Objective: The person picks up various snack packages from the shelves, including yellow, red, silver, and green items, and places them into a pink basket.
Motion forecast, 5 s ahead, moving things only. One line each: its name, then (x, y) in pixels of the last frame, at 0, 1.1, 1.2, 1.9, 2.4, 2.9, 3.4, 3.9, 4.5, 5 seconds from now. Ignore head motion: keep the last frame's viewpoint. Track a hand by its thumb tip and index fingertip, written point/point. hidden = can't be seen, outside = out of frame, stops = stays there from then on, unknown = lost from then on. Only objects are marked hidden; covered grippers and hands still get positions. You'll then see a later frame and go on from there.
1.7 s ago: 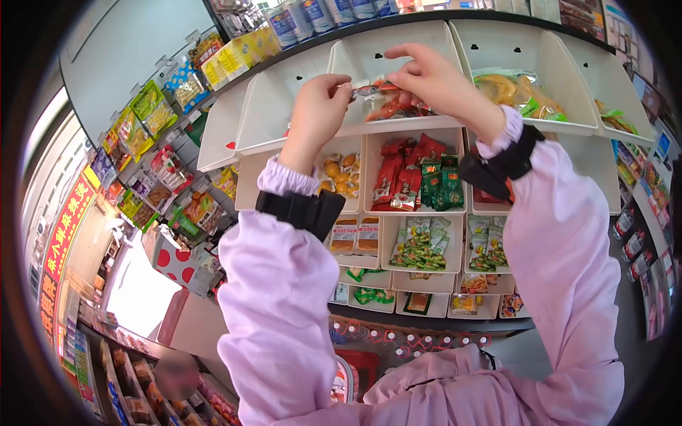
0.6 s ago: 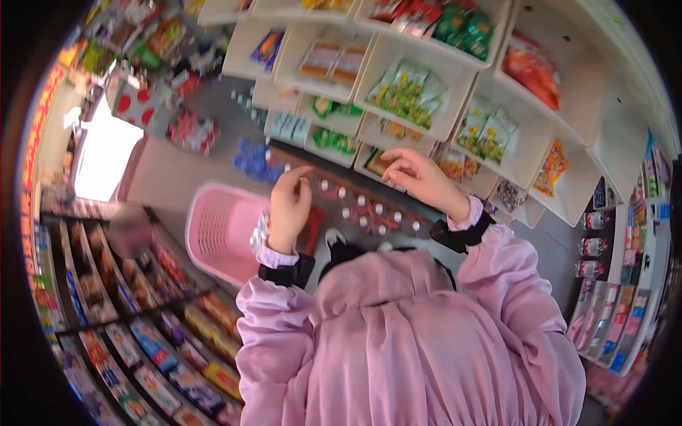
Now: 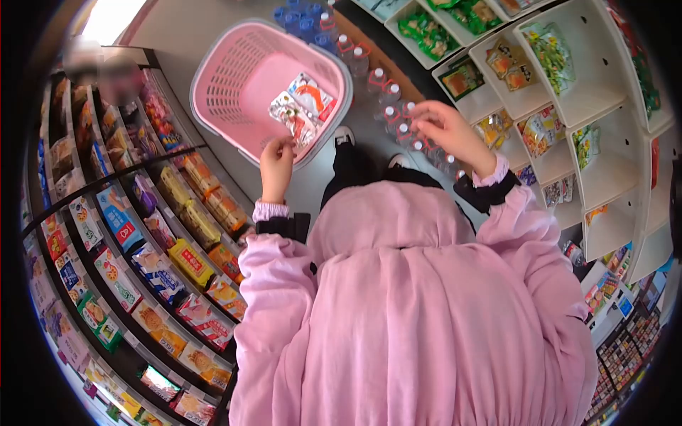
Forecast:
silver snack packet with red picture: (292, 117) (294, 122) (298, 126) (262, 86) (343, 44) (513, 79) (601, 107) hidden hidden hidden
left hand: (286, 145)/(291, 138) (293, 130)/(294, 128) (297, 129)/(298, 127) (257, 98)/(261, 93) (334, 76)/(340, 55) (493, 121)/(504, 88) (592, 155)/(606, 115) unknown
right hand: (421, 124)/(413, 116) (303, 121)/(306, 123) (310, 128)/(315, 126) (277, 97)/(273, 96) (373, 78)/(363, 74) (533, 151)/(525, 136) (597, 179)/(596, 159) unknown

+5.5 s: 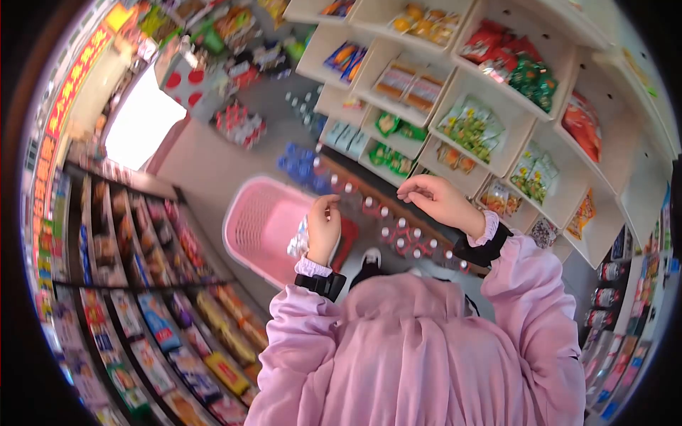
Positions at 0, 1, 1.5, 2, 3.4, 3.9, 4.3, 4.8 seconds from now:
white packet with orange chicken foot picture: (315, 234) (315, 234) (317, 233) (316, 236) (411, 168) (456, 113) (441, 64) outside
left hand: (332, 209)/(336, 198) (290, 250)/(295, 247) (314, 246)/(315, 245) (310, 242)/(313, 239) (400, 208)/(392, 186) (434, 159)/(428, 134) (411, 116)/(405, 86) outside
right hand: (412, 195)/(403, 193) (299, 242)/(296, 241) (316, 232)/(319, 229) (316, 233)/(320, 231) (441, 188)/(433, 183) (485, 169)/(477, 142) (476, 120)/(466, 99) outside

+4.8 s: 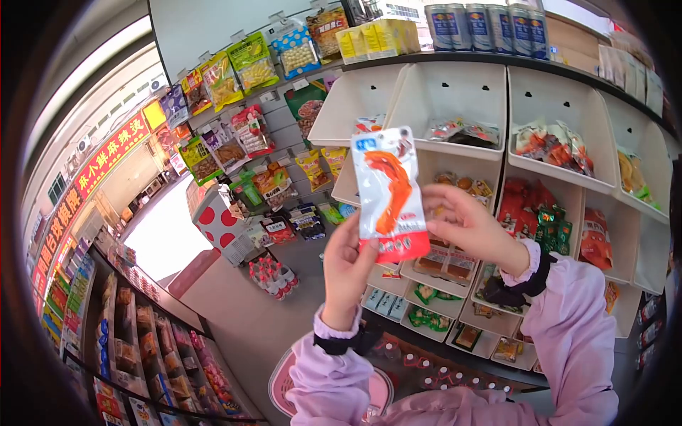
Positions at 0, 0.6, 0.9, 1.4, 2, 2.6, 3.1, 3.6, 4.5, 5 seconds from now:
white packet with orange chicken foot picture: (390, 194) (357, 106) (377, 124) (371, 128) stops
silver snack packet with red picture: (353, 406) (353, 406) (353, 406) (353, 406) (353, 406) (353, 406) (353, 406) (355, 406) (329, 391) (386, 393)
left hand: (376, 239)/(361, 210) (348, 116)/(345, 106) (367, 121)/(364, 116) (373, 197)/(378, 189) (404, 409)/(407, 403) outside/(357, 421) (340, 415)/(336, 414) (345, 405)/(347, 407) (321, 399)/(319, 392) (383, 414)/(373, 401)
right hand: (432, 226)/(423, 197) (394, 138)/(375, 122) (409, 168)/(390, 155) (469, 246)/(454, 235) (462, 383)/(455, 384) (411, 416)/(406, 416) (354, 399)/(353, 400) (362, 401)/(366, 400) (342, 395)/(340, 391) (407, 402)/(404, 399)

